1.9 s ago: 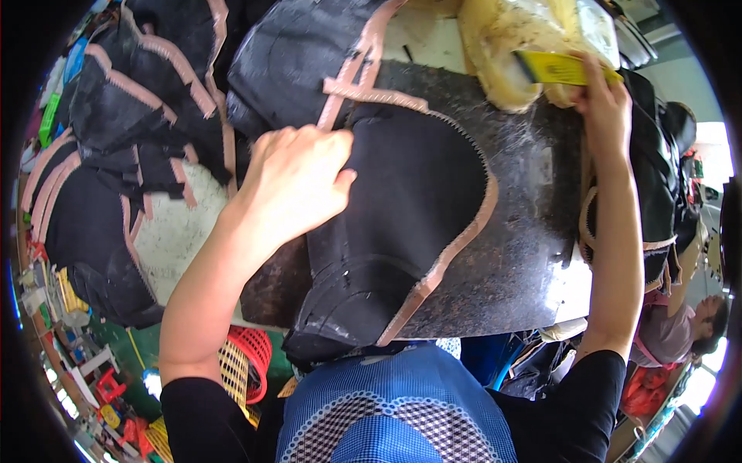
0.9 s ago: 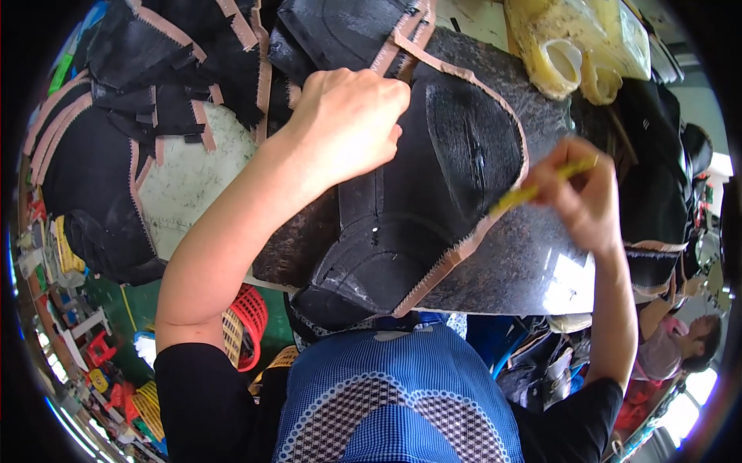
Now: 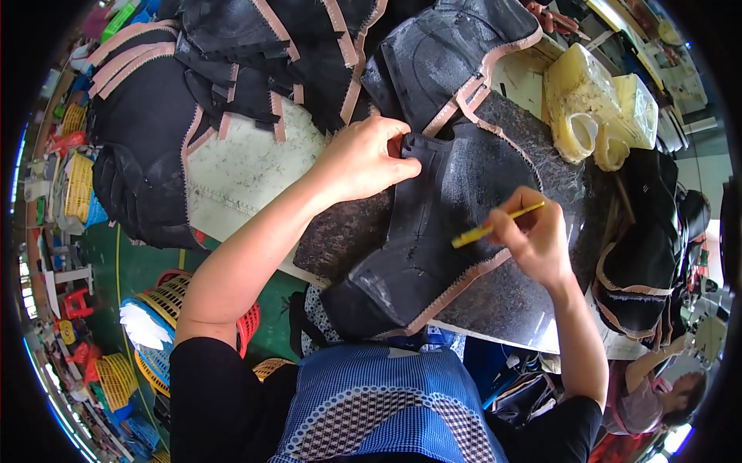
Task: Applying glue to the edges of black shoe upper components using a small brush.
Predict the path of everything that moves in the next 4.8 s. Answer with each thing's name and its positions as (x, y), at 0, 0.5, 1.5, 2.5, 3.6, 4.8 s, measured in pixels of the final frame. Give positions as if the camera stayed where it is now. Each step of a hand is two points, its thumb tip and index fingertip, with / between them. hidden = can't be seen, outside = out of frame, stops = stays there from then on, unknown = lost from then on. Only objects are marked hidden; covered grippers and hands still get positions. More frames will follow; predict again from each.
small yellow glue brush: (493, 227) (615, 183) (498, 151) (454, 194) (579, 159) (499, 187)
black shoe upper with pink trim: (438, 226) (452, 227) (451, 239) (432, 232) (444, 216) (442, 192)
left hand: (412, 165)/(404, 158) (422, 171)/(405, 156) (418, 166)/(433, 162) (414, 167)/(437, 152) (421, 137)/(437, 122) (412, 97)/(418, 74)
right hand: (495, 206)/(503, 215) (631, 180)/(622, 179) (509, 141)/(498, 157) (457, 194)/(461, 191) (606, 142)/(584, 142) (493, 196)/(486, 193)

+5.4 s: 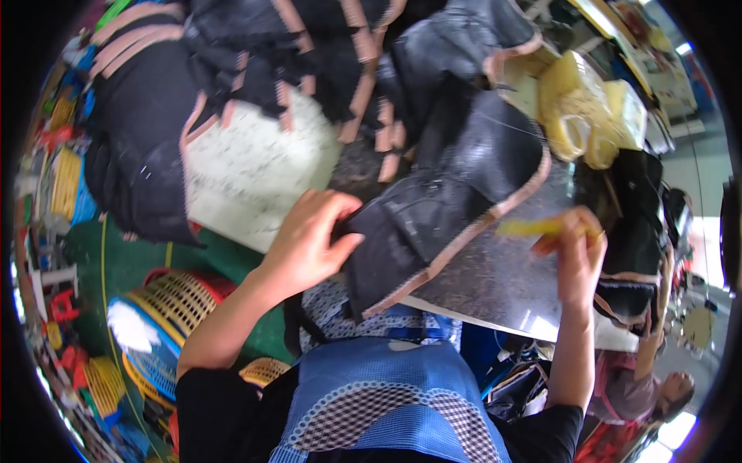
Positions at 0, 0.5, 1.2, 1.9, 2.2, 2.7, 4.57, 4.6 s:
small yellow glue brush: (539, 228) (610, 147) (403, 211) (419, 261) (459, 233) (477, 203) (583, 213) (588, 215)
black shoe upper with pink trim: (452, 197) (455, 188) (425, 197) (433, 199) (427, 195) (408, 208) (464, 198) (457, 211)
left hand: (355, 237)/(352, 211) (345, 239)/(343, 230) (346, 236)/(344, 227) (347, 248)/(349, 230) (351, 250)/(356, 237) (327, 241)/(330, 222) (395, 197)/(384, 200) (397, 176)/(387, 185)
right hand: (576, 214)/(559, 217) (617, 144)/(609, 144) (407, 208)/(417, 207) (426, 268)/(430, 258) (486, 208)/(457, 216) (498, 194)/(479, 193) (596, 210)/(583, 215) (607, 214)/(594, 217)

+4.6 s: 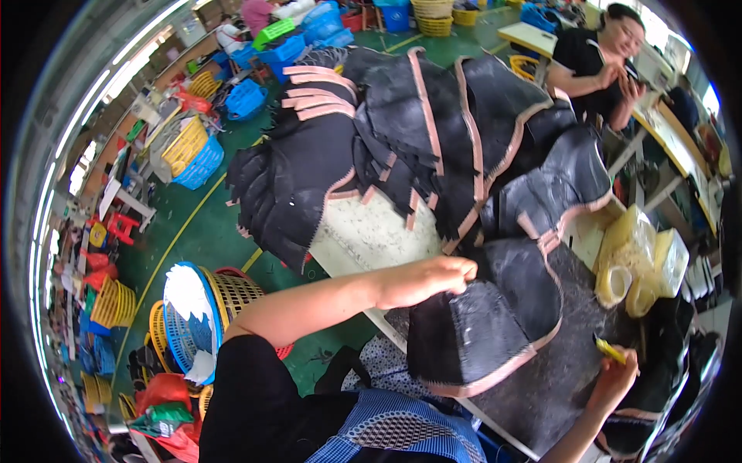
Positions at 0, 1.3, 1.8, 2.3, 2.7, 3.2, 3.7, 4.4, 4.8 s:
small yellow glue brush: (611, 351) (600, 337) (621, 357) (629, 283) (545, 266) (521, 306) (543, 286) (540, 357) (628, 282)
black shoe upper with pink trim: (493, 313) (453, 135) stops
black shoe upper with pink trim: (304, 176) (308, 180) (340, 236) (476, 314) (476, 323) (470, 320) (470, 317) (469, 320) (473, 314)
left hand: (468, 284)/(460, 288) (270, 163)/(268, 162) (270, 222)/(270, 217) (477, 279)/(477, 255) (471, 284)/(472, 263) (466, 279)/(465, 263) (463, 277)/(465, 256) (473, 276)/(474, 262) (479, 271)/(461, 259)
right hand: (627, 351)/(616, 353) (626, 341)/(609, 339) (644, 357)/(637, 350) (645, 279)/(639, 280) (550, 264)/(552, 266) (523, 299)/(528, 304) (549, 277)/(548, 278) (552, 346)/(553, 352) (639, 272)/(635, 276)

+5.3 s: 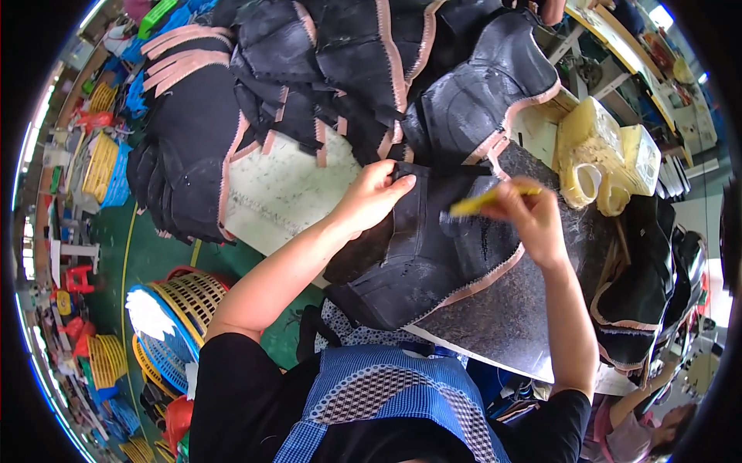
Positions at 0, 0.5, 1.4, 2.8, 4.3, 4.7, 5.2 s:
small yellow glue brush: (487, 201) (457, 224) (433, 234) hidden (615, 206) (433, 240) (429, 243)
black shoe upper with pink trim: (431, 249) (427, 251) (429, 250) (423, 237) (444, 237) (425, 242) (420, 251)
left hand: (409, 181)/(410, 179) (399, 205)/(408, 178) (400, 208)/(414, 183) (388, 253)/(378, 219) (338, 272)/(334, 278) (346, 279)/(343, 280) (347, 277)/(345, 278)
right hand: (511, 182)/(501, 191) (462, 210)/(466, 221) (433, 220)/(443, 226) (511, 238)/(511, 236) (626, 198)/(619, 196) (448, 229)/(438, 227) (424, 239)/(435, 235)

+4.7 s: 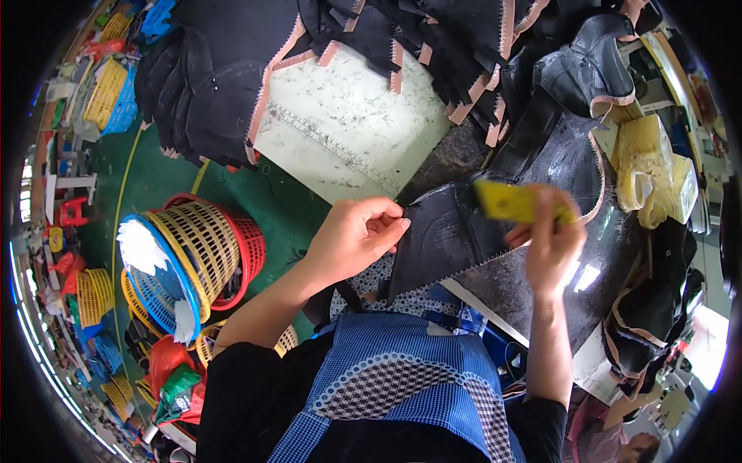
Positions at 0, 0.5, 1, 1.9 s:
small yellow glue brush: (519, 203) (520, 205) (497, 274) (602, 237)
black shoe upper with pink trim: (504, 203) (498, 211) (501, 206) (431, 154)
left hand: (406, 225)/(400, 225) (408, 224)/(403, 223) (405, 227)/(405, 226) (323, 47)/(342, 20)
right hand: (540, 195)/(524, 190) (520, 199)/(526, 198) (496, 263)/(504, 267) (624, 249)/(617, 238)

